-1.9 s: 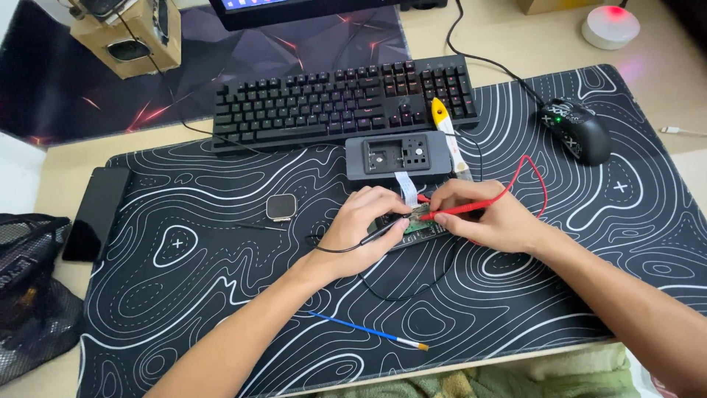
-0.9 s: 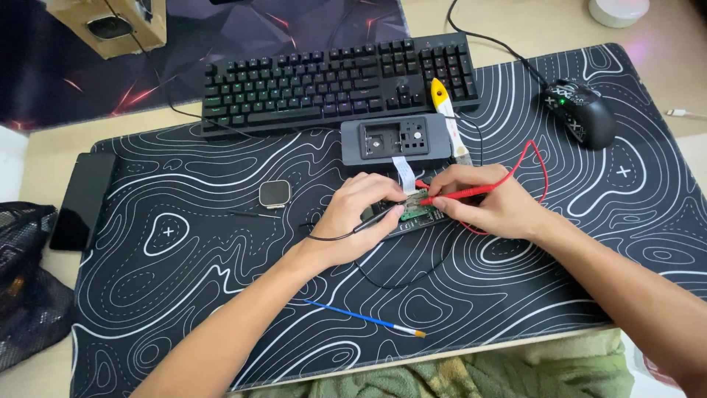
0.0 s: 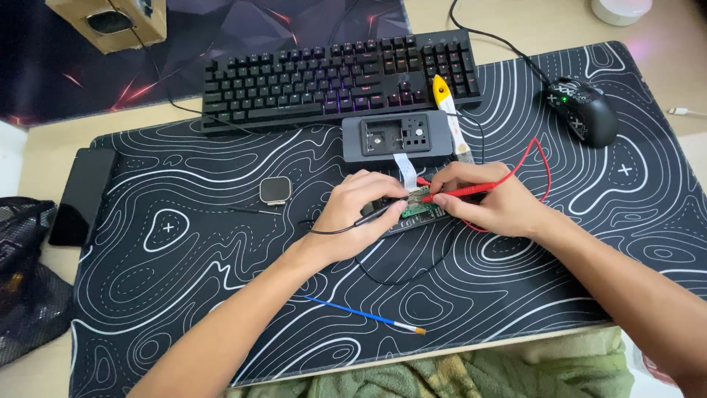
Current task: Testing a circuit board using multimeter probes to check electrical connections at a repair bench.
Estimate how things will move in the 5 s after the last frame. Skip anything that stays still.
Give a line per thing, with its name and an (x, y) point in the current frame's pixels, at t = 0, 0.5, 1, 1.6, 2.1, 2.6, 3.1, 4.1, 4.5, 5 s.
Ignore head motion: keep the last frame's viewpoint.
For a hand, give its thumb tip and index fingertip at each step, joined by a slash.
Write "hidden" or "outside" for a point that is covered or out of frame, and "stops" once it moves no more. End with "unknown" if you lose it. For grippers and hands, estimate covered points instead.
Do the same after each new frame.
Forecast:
left hand: (403, 204)/(408, 199) (405, 204)/(412, 198) (403, 205)/(409, 197) (408, 205)/(413, 195) (401, 209)/(409, 203) (402, 216)/(410, 208) stops

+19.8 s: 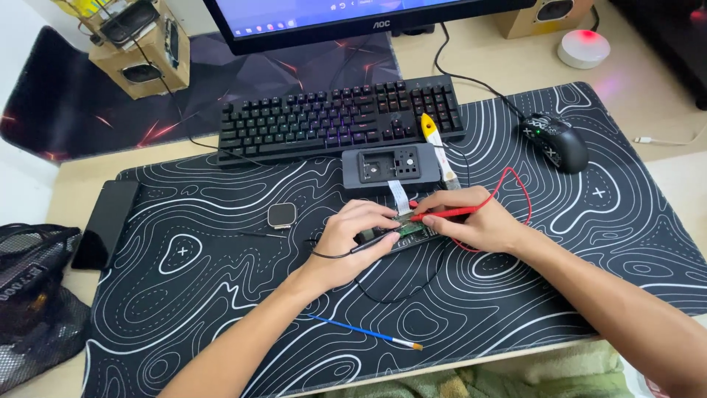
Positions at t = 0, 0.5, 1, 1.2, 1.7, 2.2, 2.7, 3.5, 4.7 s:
red multimeter probe: (446, 213) (446, 213) (452, 215) (456, 215) (464, 214) (451, 218) (448, 216) (450, 213) (454, 211)
right hand: (423, 215)/(411, 209) (422, 215)/(411, 210) (429, 216)/(419, 214) (431, 218)/(422, 216) (436, 215)/(432, 217) (427, 221)/(423, 221) (423, 220)/(416, 212) (425, 216)/(419, 209) (428, 215)/(421, 209)

